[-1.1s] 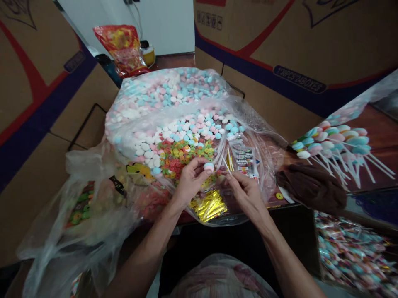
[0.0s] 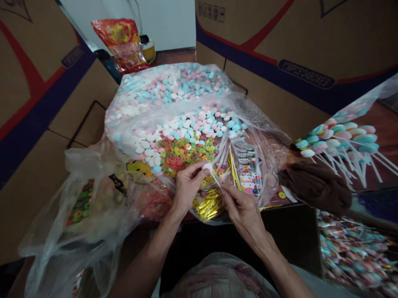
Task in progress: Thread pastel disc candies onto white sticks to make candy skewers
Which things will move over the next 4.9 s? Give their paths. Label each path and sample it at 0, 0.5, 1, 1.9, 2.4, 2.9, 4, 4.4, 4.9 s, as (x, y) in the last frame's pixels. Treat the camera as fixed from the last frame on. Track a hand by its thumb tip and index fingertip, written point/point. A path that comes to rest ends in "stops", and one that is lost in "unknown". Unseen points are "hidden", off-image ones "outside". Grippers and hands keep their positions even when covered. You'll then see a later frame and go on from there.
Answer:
white candy skewer stick: (217, 181) (215, 185) (231, 192) (226, 181) (227, 184) (225, 183) (227, 179) (224, 177) (223, 177)
white and pastel disc candy: (208, 168) (209, 173) (225, 179) (224, 176) (226, 180) (223, 178) (226, 176) (222, 173) (222, 173)
left hand: (209, 169)/(208, 162) (209, 174)/(212, 168) (222, 180)/(231, 174) (220, 164)/(220, 163) (220, 168)/(219, 165) (217, 163)/(216, 159) (222, 165)/(221, 155) (208, 135)/(210, 136) (209, 134)/(210, 134)
right hand: (223, 191)/(215, 188) (218, 190)/(220, 206) (227, 182)/(229, 196) (228, 186)/(222, 184) (231, 190)/(224, 185) (229, 189)/(222, 188) (226, 179)/(225, 187) (225, 184)/(221, 180) (225, 185)/(220, 179)

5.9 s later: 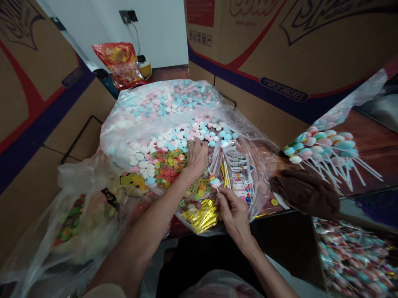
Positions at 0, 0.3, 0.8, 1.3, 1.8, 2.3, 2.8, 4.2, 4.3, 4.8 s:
white candy skewer stick: (216, 187) (218, 186) (217, 188) (216, 188) (218, 188) (222, 187) (227, 189) (220, 192) stops
white and pastel disc candy: (215, 183) (217, 182) (216, 183) (215, 184) (217, 185) (221, 185) (226, 187) (219, 192) stops
orange ring candy: (213, 178) (215, 178) (213, 179) (212, 180) (215, 181) (220, 181) (225, 183) (217, 187) stops
pink disc candy: hidden (206, 147) (208, 167) (206, 167) (213, 175) (218, 177) (224, 179) (215, 182) stops
left hand: (204, 149)/(207, 146) (204, 150)/(208, 143) (211, 171)/(210, 162) (206, 171)/(210, 163) (208, 177)/(216, 170) (208, 174)/(216, 166) (203, 176)/(207, 177) (208, 174)/(209, 171) (208, 173)/(211, 171) (208, 173)/(210, 167)
right hand: (220, 195)/(214, 188) (220, 194)/(215, 191) (220, 194)/(214, 190) (219, 193)/(214, 192) (220, 193)/(217, 198) (224, 191)/(223, 201) (228, 194)/(225, 201) (224, 200)/(219, 198) stops

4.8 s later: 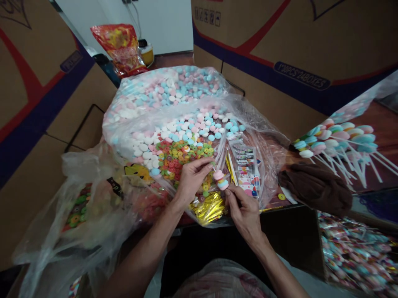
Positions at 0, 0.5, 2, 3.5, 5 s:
green ring candy: (213, 162) (216, 167) (222, 166) (220, 166) (215, 168)
left hand: (214, 165)/(215, 159) (219, 168)/(218, 161) (203, 135)/(206, 133) (206, 135)/(208, 134) (211, 161)/(210, 155)

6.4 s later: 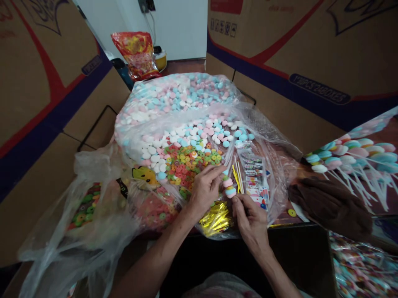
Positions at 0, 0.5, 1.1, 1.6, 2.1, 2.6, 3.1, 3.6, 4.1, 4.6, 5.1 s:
white candy skewer stick: (231, 193) (232, 193) (234, 193) (229, 189) (278, 177) (364, 151) hidden hidden hidden hidden hidden
white and pastel disc candy: (231, 192) (231, 192) (234, 193) (228, 189) (278, 177) hidden hidden hidden hidden hidden hidden
pink disc candy: (228, 183) (229, 183) (233, 185) (225, 180) (272, 168) hidden hidden hidden hidden hidden hidden
blue disc candy: (224, 172) (227, 175) (231, 179) (222, 171) (263, 159) hidden hidden hidden hidden hidden hidden
printed clear wrapper pack: (255, 178) (255, 178) (255, 178) (255, 178) (255, 178) (255, 178) (255, 178) (255, 170) (251, 172) (250, 174) (257, 168)
left hand: (222, 173)/(230, 168) (225, 176)/(230, 171) (229, 180)/(236, 176) (220, 170)/(221, 166) (225, 172)/(220, 165) (227, 178)/(225, 171) (226, 177)/(229, 172) (226, 179)/(230, 173) (227, 180)/(232, 175) (227, 180)/(233, 175) (243, 182)/(246, 185)
right hand: (235, 199)/(231, 204) (235, 199)/(231, 203) (237, 197)/(233, 204) (237, 201)/(229, 199) (300, 197)/(290, 199) (386, 154)/(370, 155) (277, 178)/(271, 174) (252, 178)/(249, 180) (253, 179)/(251, 180) (248, 182)/(244, 182) (264, 181)/(257, 180)

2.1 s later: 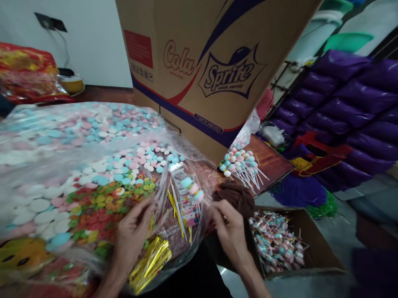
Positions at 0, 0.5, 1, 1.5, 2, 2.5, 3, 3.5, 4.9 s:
white candy skewer stick: (199, 195) (243, 161) hidden hidden hidden hidden hidden hidden hidden
printed clear wrapper pack: (188, 203) (188, 203) (188, 203) (188, 192) (185, 196) (185, 197) (189, 190) (191, 194) (190, 196)
left hand: (155, 206)/(153, 198) (161, 210)/(161, 203) (160, 210)/(164, 203) (160, 212)/(164, 204) (161, 213)/(166, 205) (161, 213)/(167, 204) (179, 208)/(183, 209) (175, 215)/(181, 211) (162, 214)/(173, 212)
right hand: (213, 207)/(209, 211) (250, 161)/(246, 163) (201, 195)/(198, 192) (187, 200)/(186, 203) (187, 201)/(186, 203) (184, 206)/(181, 207) (196, 200)/(192, 200) (198, 196)/(194, 196) (176, 216)/(176, 213)

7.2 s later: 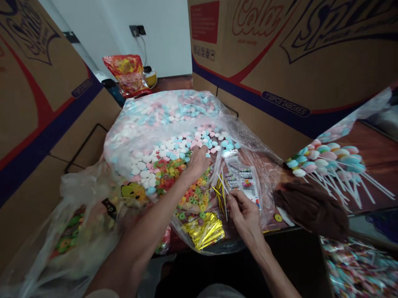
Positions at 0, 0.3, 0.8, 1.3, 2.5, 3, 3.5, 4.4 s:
white candy skewer stick: (225, 187) (220, 189) (217, 195) (213, 200) (220, 197) (220, 198) (220, 200) (221, 195)
blue and white disc candy: hidden (209, 170) (207, 181) (207, 189) (218, 190) (218, 194) (218, 195) (219, 191)
yellow-green ring candy: hidden hidden hidden hidden (210, 171) (209, 178) (215, 190) (217, 186)
left hand: (207, 158)/(208, 154) (214, 171)/(212, 167) (209, 183)/(209, 175) (210, 192)/(211, 185) (213, 172)/(210, 172) (214, 176)/(209, 177) (217, 188)/(209, 181) (206, 151)/(209, 153)
right hand: (228, 196)/(224, 198) (225, 198)/(222, 203) (221, 205)/(215, 204) (215, 203)/(213, 213) (223, 198)/(221, 207) (222, 200)/(220, 208) (222, 201)/(220, 208) (223, 196)/(223, 206)

